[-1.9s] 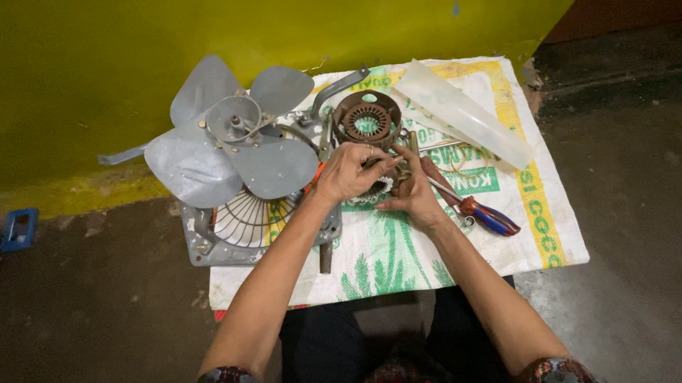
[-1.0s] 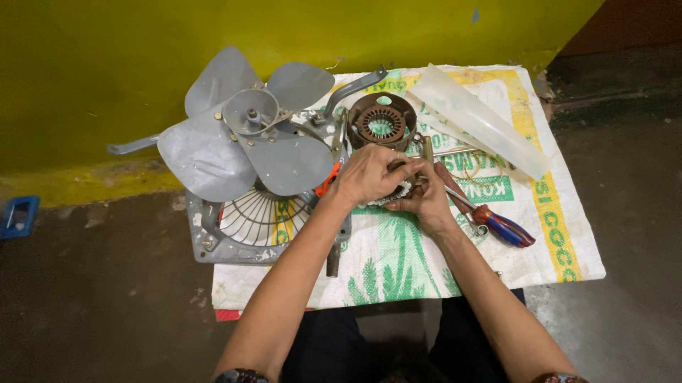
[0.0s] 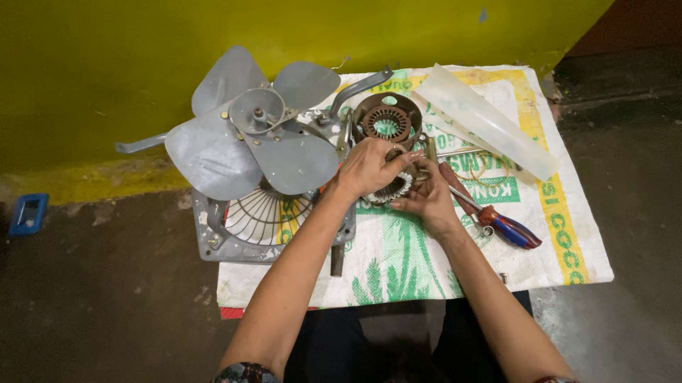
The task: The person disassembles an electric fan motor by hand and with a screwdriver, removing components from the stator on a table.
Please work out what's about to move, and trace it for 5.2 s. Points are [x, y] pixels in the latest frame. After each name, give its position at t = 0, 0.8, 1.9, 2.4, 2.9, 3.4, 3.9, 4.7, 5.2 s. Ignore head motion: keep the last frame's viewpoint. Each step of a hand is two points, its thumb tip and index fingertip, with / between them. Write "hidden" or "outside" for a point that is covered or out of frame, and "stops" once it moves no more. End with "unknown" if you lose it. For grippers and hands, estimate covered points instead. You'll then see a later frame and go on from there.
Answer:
motor stator with white slot insulation: [390, 184] [386, 181] [402, 202] [402, 193] [383, 195] [392, 193] [396, 183] stops
left hand: [416, 156]/[408, 161] [412, 151]/[408, 154] [391, 156]/[377, 184] [391, 170]/[391, 171] [364, 173]/[365, 159] [378, 173]/[381, 141] [386, 193]/[358, 151] [387, 196]/[381, 166] [388, 201]/[375, 161]
right hand: [396, 201]/[409, 159] [403, 185]/[408, 166] [433, 170]/[426, 180] [431, 162]/[425, 172] [384, 233]/[393, 214] [411, 183]/[404, 168] [419, 172]/[418, 168] stops

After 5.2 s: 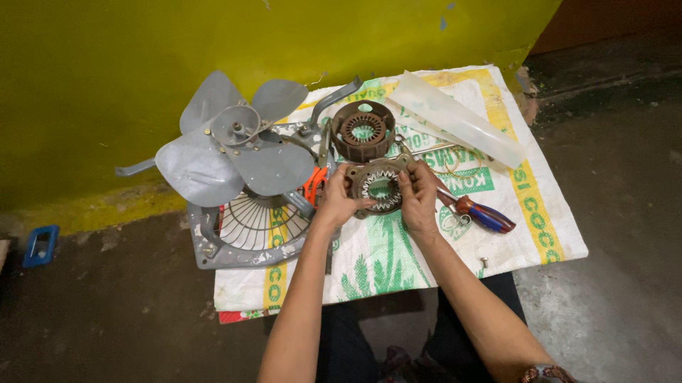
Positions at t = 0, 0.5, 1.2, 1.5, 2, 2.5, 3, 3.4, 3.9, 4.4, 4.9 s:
left hand: [374, 203]/[359, 166] [371, 195]/[366, 171] [371, 185]/[368, 181] [373, 192]/[369, 181] [371, 184]/[368, 178] [373, 177]/[370, 174] [375, 177]/[373, 172] [369, 173]/[372, 172] [378, 169]/[368, 174] [368, 162]/[360, 185] [372, 171]/[366, 176]
right hand: [400, 173]/[397, 169] [401, 172]/[398, 163] [405, 170]/[402, 167] [404, 170]/[399, 168] [399, 173]/[397, 165] [389, 173]/[396, 172] [389, 171]/[397, 171] [387, 169]/[404, 178] [411, 164]/[405, 180] [402, 175]/[395, 164] [399, 179]/[395, 166]

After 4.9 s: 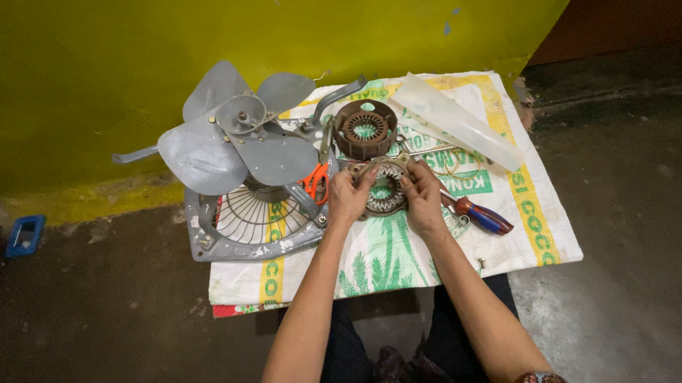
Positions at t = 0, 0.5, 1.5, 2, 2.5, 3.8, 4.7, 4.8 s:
left hand: [376, 171]/[369, 175] [372, 176]/[372, 161] [356, 165]/[369, 155] [351, 161]/[363, 152] [350, 163]/[358, 149] [355, 166]/[359, 155] [368, 195]/[366, 158] [368, 196]/[367, 161]
right hand: [402, 179]/[398, 167] [403, 192]/[402, 177] [381, 215]/[381, 201] [372, 206]/[374, 199] [374, 202]/[375, 196] [375, 203]/[372, 189] [377, 200]/[383, 190] [374, 201]/[380, 191]

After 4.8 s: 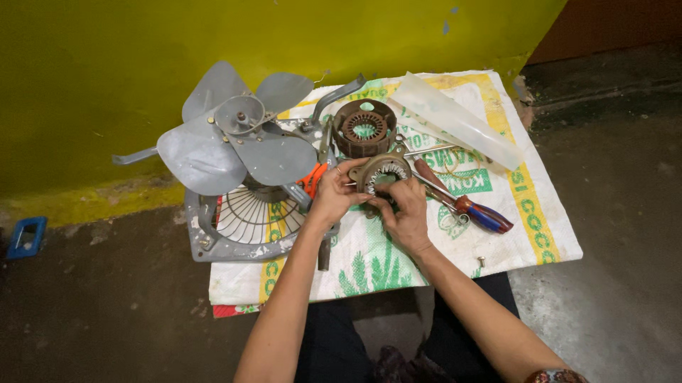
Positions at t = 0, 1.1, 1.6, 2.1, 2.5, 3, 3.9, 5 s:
motor stator with white slot insulation: [385, 180] [380, 183] [380, 182] [377, 185] [375, 201] [365, 174] [361, 177] [360, 175]
small screwdriver with olive-brown handle: [430, 193] [430, 193] [430, 193] [430, 193] [430, 193] [407, 181] [414, 208] [366, 211]
left hand: [367, 197]/[366, 161] [367, 195]/[359, 168] [367, 199]/[357, 171] [376, 192]/[371, 170] [391, 174]/[366, 165] [369, 142]/[370, 143] [371, 154]/[368, 146] [372, 160]/[369, 153]
right hand: [374, 201]/[379, 192] [373, 203]/[380, 194] [374, 204]/[378, 195] [374, 209]/[379, 198] [388, 194]/[386, 190] [406, 193]/[419, 171] [397, 209]/[406, 204] [373, 216]/[371, 202]

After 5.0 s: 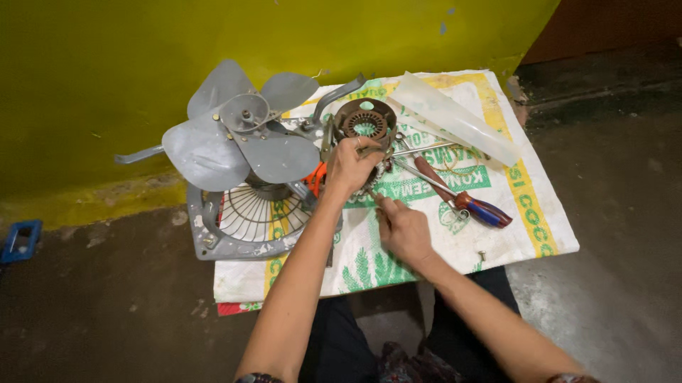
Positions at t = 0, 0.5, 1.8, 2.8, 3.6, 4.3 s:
small screwdriver with olive-brown handle: [380, 204] [392, 204] [394, 204] [409, 211] [391, 208] [400, 215]
left hand: [379, 156]/[376, 149] [385, 155]/[380, 150] [384, 166]/[379, 162] [376, 163]/[371, 157] [383, 170]/[377, 166] [381, 168]/[376, 165]
right hand: [380, 212]/[378, 197] [388, 213]/[388, 199] [389, 213]/[389, 206] [397, 219]/[399, 216] [385, 215]/[388, 214] [391, 224]/[390, 214]

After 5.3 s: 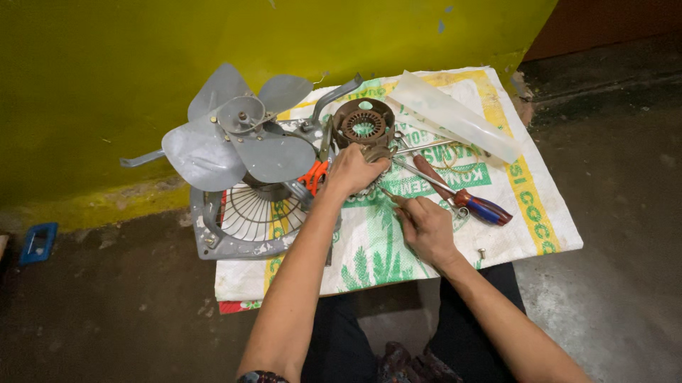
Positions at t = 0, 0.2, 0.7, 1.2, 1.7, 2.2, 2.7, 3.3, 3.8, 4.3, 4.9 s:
small screwdriver with olive-brown handle: [396, 200] [392, 198] [390, 198] [406, 207] [407, 204] [392, 194] [387, 189] [410, 194] [422, 196] [405, 190] [399, 186]
right hand: [397, 211]/[397, 202] [394, 209]/[392, 198] [391, 197]/[392, 208] [407, 211]/[410, 210] [405, 206]/[408, 204] [394, 205]/[392, 196] [391, 191]/[398, 191] [410, 197]/[413, 167] [418, 197]/[425, 196] [406, 194]/[418, 196] [399, 188]/[410, 192]

